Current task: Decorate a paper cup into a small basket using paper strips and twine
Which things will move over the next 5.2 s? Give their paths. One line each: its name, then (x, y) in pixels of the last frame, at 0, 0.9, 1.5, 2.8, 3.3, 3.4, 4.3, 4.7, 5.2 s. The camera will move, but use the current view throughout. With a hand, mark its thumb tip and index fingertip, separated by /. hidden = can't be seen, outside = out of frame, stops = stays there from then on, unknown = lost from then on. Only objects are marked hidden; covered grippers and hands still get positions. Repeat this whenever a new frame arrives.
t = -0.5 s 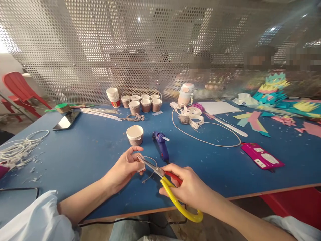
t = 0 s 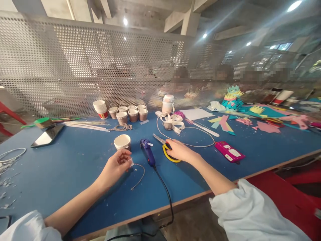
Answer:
small white lace strip: (131, 163) (132, 128) (136, 126) (128, 142) (126, 148) stops
left hand: (135, 161)/(131, 155) (131, 122)/(128, 121) (127, 124)/(124, 122) (122, 150)/(125, 149) (120, 153)/(123, 151) (119, 153)/(123, 152) (118, 153)/(120, 151) (118, 152)/(127, 147) (118, 152)/(125, 148)
right hand: (169, 150)/(167, 144) (134, 128)/(132, 124) (135, 126)/(137, 122) (131, 142)/(127, 140) (129, 149)/(125, 144) (129, 149)/(127, 145) (130, 147)/(126, 146) (129, 149)/(124, 151) (129, 148)/(124, 149)

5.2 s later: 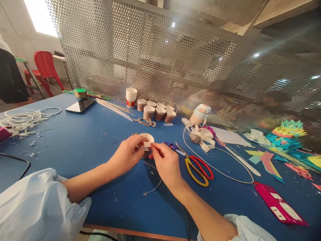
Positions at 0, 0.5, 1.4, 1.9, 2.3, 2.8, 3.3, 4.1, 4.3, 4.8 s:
small white lace strip: (147, 147) (148, 148) (149, 147) (147, 149) (149, 150) (146, 150) (146, 150) (154, 162) (155, 166) (137, 153)
blue hot glue gun: (170, 146) (170, 146) (170, 146) (170, 146) (170, 146) (170, 146) (170, 151) (176, 145) (176, 143) (179, 143)
twine-wrapped paper cup: (146, 145) (146, 145) (146, 145) (146, 145) (146, 145) (146, 145) (146, 145) (153, 146) (156, 147) (161, 156)
left hand: (141, 146)/(149, 144) (142, 148)/(151, 149) (144, 147)/(146, 151) (144, 150)/(148, 151) (147, 150)/(147, 155) (145, 146)/(145, 153) (143, 145)/(143, 151) (150, 162)/(153, 166) (149, 165)/(153, 169) (138, 151)/(131, 153)
right hand: (154, 147)/(148, 146) (153, 148)/(147, 147) (154, 150)/(149, 145) (154, 150)/(148, 151) (155, 149)/(150, 149) (179, 168)/(184, 172) (167, 156)/(168, 158) (161, 151)/(161, 153) (164, 151)/(164, 155) (169, 149)/(171, 149)

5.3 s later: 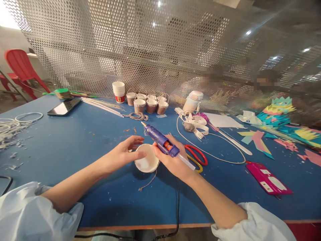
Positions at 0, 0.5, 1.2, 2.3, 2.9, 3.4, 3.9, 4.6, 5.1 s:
blue hot glue gun: (161, 141) (183, 135) (172, 144) (160, 154) (158, 157) (158, 156) (158, 157) (158, 157) (169, 144)
twine-wrapped paper cup: (146, 158) (140, 140) (143, 146) (141, 143) (144, 148) (144, 149) (144, 149) (144, 150) (141, 154)
left hand: (147, 151)/(146, 141) (140, 139)/(141, 132) (145, 156)/(141, 133) (136, 134)/(139, 140) (138, 137)/(145, 139) (138, 139)/(146, 141) (139, 139)/(144, 141) (139, 139)/(140, 144) (138, 137)/(144, 144)
right hand: (154, 146)/(156, 145) (170, 139)/(168, 140) (159, 150)/(161, 148) (152, 157)/(156, 159) (153, 159)/(157, 161) (155, 158)/(159, 161) (156, 158)/(161, 162) (159, 158)/(162, 164) (161, 149)/(168, 161)

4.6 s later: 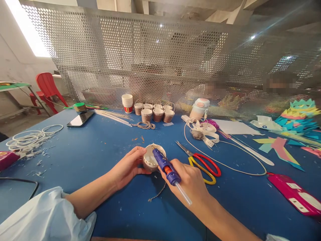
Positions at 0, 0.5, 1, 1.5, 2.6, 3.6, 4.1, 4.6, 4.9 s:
blue hot glue gun: (166, 167) (177, 153) (168, 144) (169, 147) (171, 151) (171, 144) (170, 150) stops
twine-wrapped paper cup: (153, 159) (150, 163) (144, 166) (143, 167) (141, 167) (133, 154) (128, 142) (127, 141) (129, 144)
left hand: (148, 148)/(148, 153) (146, 146)/(152, 153) (149, 149)/(142, 159) (148, 151)/(138, 160) (146, 149)/(137, 159) (136, 138)/(130, 147) (126, 128)/(125, 136) (124, 131)/(123, 136) (126, 133)/(124, 138)
right hand: (168, 167)/(171, 173) (169, 158)/(177, 170) (162, 151)/(174, 162) (163, 155)/(175, 165) (164, 158)/(175, 166) (165, 147)/(167, 152) (190, 161)/(200, 167) (138, 155)/(134, 153) (139, 158)/(140, 160)

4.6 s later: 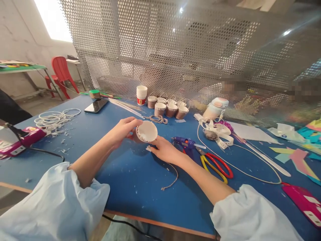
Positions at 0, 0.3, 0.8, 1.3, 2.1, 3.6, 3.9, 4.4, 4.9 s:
small white lace strip: (149, 148) (150, 152) (152, 153) (170, 144) (170, 145) (168, 146) (166, 149) (163, 145) (161, 143)
twine-wrapped paper cup: (145, 133) (147, 135) (148, 136) (150, 143) (147, 157) (153, 154) stops
left hand: (144, 122)/(141, 127) (146, 124)/(142, 129) (146, 125)/(143, 130) (147, 135)/(146, 139) (145, 151)/(148, 150) (157, 146)/(159, 147) (163, 150)/(163, 154) (158, 145)/(157, 149) (153, 144)/(156, 144)
right hand: (151, 147)/(147, 145) (153, 150)/(152, 152) (154, 150)/(153, 152) (169, 140)/(170, 140) (175, 150)/(167, 150) (167, 146)/(169, 148) (165, 151)/(165, 154) (162, 146)/(162, 144) (160, 142)/(161, 143)

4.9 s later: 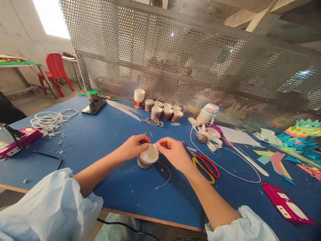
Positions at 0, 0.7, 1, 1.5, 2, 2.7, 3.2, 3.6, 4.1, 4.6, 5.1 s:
small white lace strip: (156, 145) (156, 145) (155, 146) (156, 148) (157, 148) (154, 149) (155, 149) (155, 148) (154, 150) (155, 153) (156, 154)
twine-wrapped paper cup: (148, 156) (148, 156) (149, 158) (150, 159) (149, 159) (149, 161) (148, 161) (149, 160) (148, 162) (149, 165) (149, 165)
left hand: (149, 146)/(151, 146) (151, 145)/(154, 147) (151, 146)/(154, 147) (150, 148)/(155, 149) (151, 153)/(157, 151) (156, 153)/(157, 152) (156, 152)/(156, 152) (155, 152)/(155, 152) (154, 152)/(156, 152) (153, 153)/(155, 155) (151, 156)/(154, 152)
right hand: (156, 145)/(156, 146) (156, 143)/(156, 145) (154, 145)/(156, 147) (158, 148)/(158, 150) (161, 149)/(159, 152) (159, 150)/(158, 154) (158, 149)/(157, 153) (159, 148)/(157, 151) (156, 152)/(157, 149) (160, 157)/(155, 148) (158, 159)/(155, 151)

